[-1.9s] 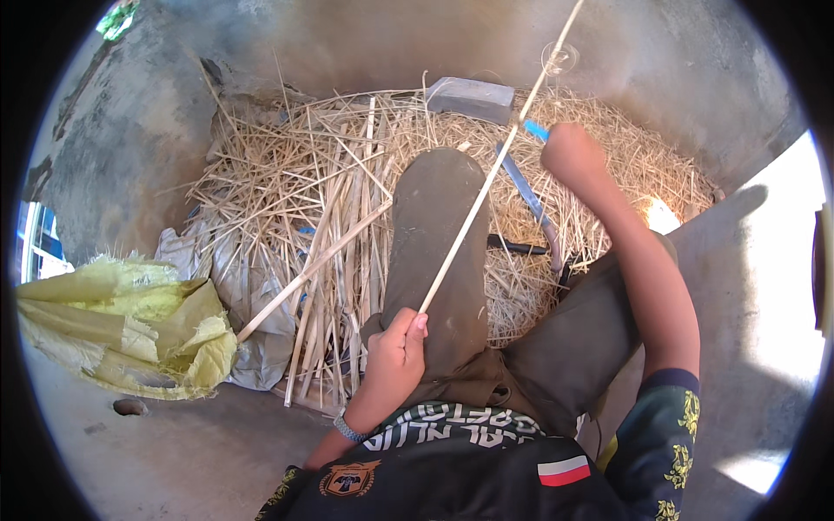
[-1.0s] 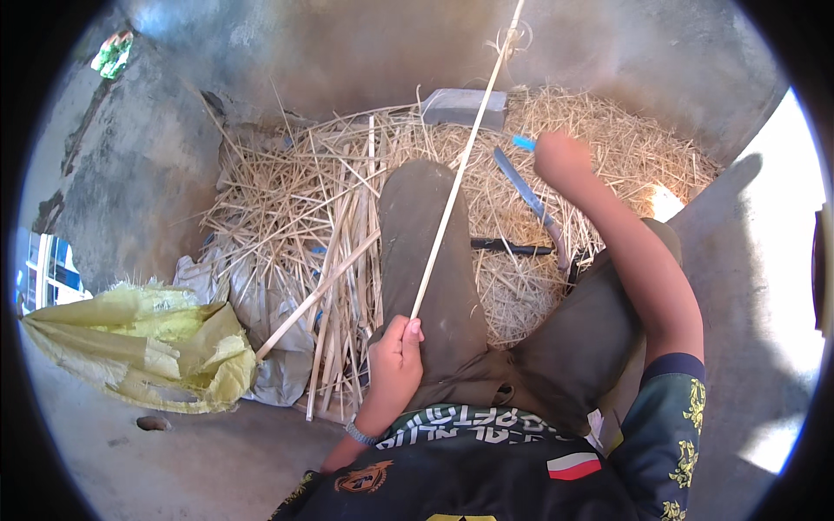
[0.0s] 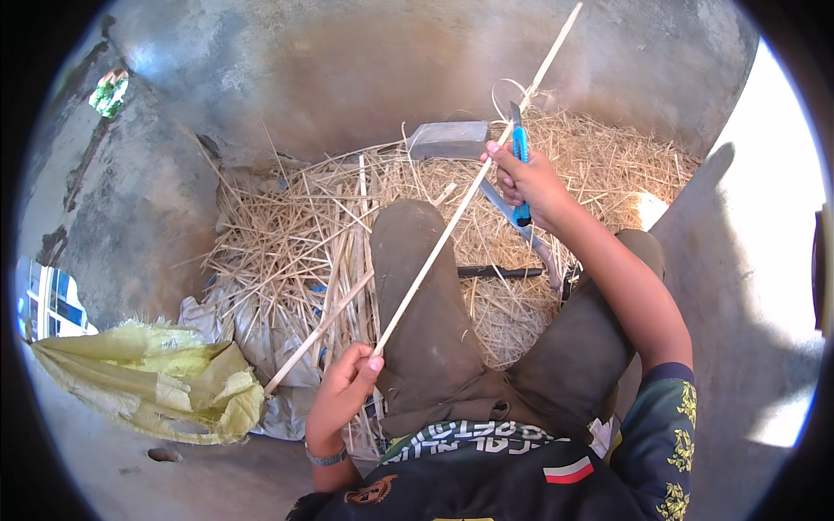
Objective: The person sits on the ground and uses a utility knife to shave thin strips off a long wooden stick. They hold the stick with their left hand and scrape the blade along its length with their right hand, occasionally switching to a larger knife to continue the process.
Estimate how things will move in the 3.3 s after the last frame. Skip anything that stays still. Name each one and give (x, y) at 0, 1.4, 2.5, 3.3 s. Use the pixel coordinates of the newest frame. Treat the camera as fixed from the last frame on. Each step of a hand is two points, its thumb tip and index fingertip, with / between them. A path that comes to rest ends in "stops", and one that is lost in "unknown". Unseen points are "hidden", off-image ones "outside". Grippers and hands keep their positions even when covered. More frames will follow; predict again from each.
long thin wooden stick: (477, 182) (466, 166) (465, 173) (472, 186)
blue utility knife: (520, 156) (479, 185) (477, 190) (515, 129)
left hand: (377, 357)/(383, 372) (406, 339)/(403, 362) stops
right hand: (490, 146)/(483, 161) (498, 188)/(502, 192) (490, 191)/(494, 194) (528, 132)/(529, 134)

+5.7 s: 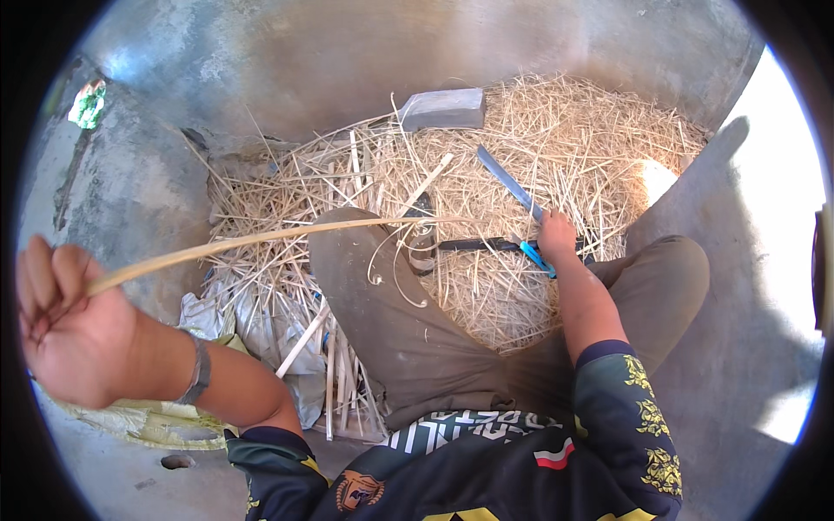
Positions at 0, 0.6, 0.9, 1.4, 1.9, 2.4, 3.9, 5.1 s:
long thin wooden stick: hidden (395, 88) (410, 80) (428, 110) (394, 107) (397, 124) (409, 114) (397, 120)
large knife with wooden handle: (528, 203) (526, 205) (522, 192) (496, 186) (457, 208) (454, 210) (465, 207) (457, 213)
right hand: (542, 233)/(548, 219) (540, 236)/(557, 231) (523, 204)/(531, 211) (492, 230)/(496, 233) (469, 250)/(485, 245) (461, 252)/(477, 246) (459, 248)/(472, 253) (470, 252)/(483, 255)

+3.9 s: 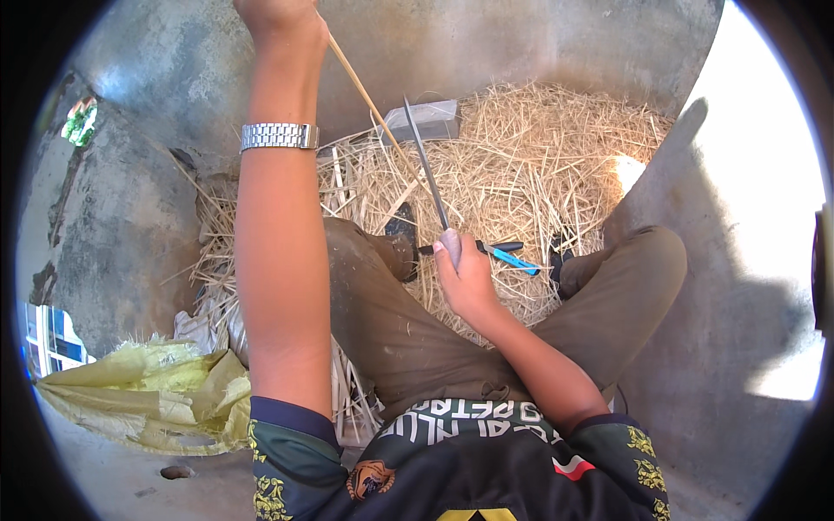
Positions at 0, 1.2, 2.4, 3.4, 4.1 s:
long thin wooden stick: (383, 124) (373, 129) (373, 116) (375, 129) (374, 140)
left hand: outside outside outside/(232, 9) outside/(227, 12) (174, 15)/(203, 25)

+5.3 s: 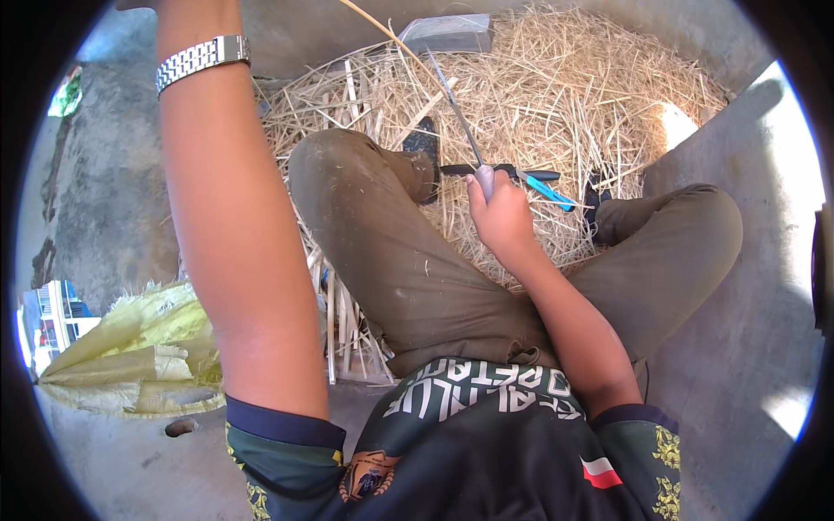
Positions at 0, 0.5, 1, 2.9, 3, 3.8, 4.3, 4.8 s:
long thin wooden stick: hidden hidden (386, 64) (344, 42) (359, 44) (381, 37) (398, 32) (407, 30)
large knife with wooden handle: (472, 141) (470, 142) (473, 157) (439, 125) (432, 117) (461, 138) (472, 130) (489, 166)
right hand: (471, 180)/(492, 190) (471, 177)/(483, 198) (480, 193)/(501, 195) (456, 173)/(474, 187) (448, 177)/(467, 187) (471, 190)/(488, 192) (480, 162)/(489, 187) (490, 188)/(503, 197)

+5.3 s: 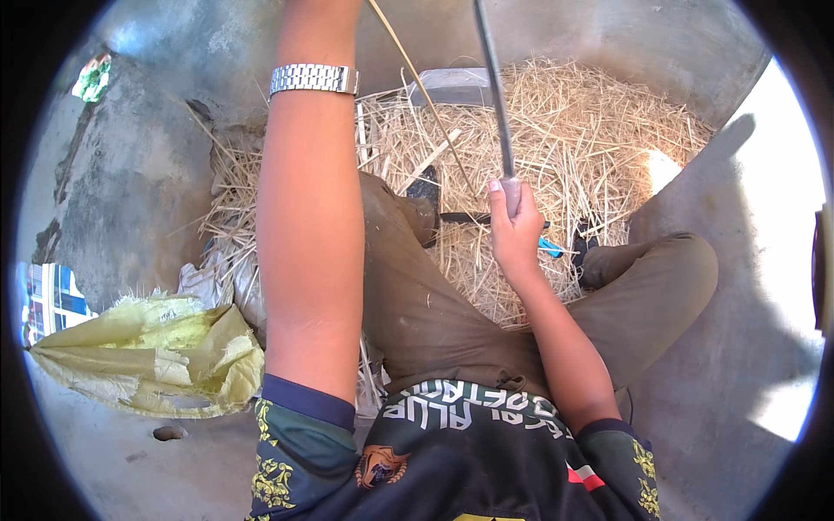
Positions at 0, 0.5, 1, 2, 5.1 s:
long thin wooden stick: (426, 99) (432, 90) (428, 93) (405, 99) hidden
large knife with wooden handle: (504, 141) (491, 211) (496, 185) (485, 200) (489, 239)
grey rectangular block: (452, 87) (452, 87) (452, 87) (452, 87) (521, 129)
right hand: (493, 188)/(497, 204) (493, 232)/(505, 250) (495, 218)/(508, 228) (484, 227)/(493, 243) (574, 137)/(572, 157)

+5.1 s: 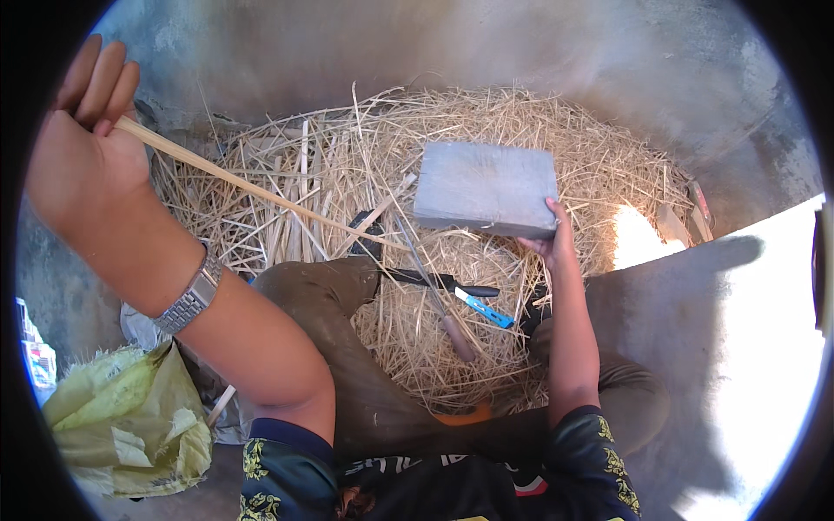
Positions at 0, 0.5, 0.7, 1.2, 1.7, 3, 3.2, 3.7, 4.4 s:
long thin wooden stick: hidden (252, 246) (239, 249) (251, 231) (138, 449) (361, 152) (374, 169) (375, 155) (435, 158)
large knife with wooden handle: (431, 289) (431, 289) (431, 289) (449, 299) (450, 250) (472, 246) (505, 188) (469, 268) (462, 218)
grey rectangular block: (486, 189) (477, 218) (475, 224) stops
right hand: (546, 201)/(537, 215) (522, 239)/(540, 230) (514, 238)/(526, 223) (448, 338)/(461, 326) (453, 303)/(461, 311) (471, 291)/(478, 299) (486, 271)/(493, 280) (470, 311)/(478, 311) (454, 293)/(458, 295)

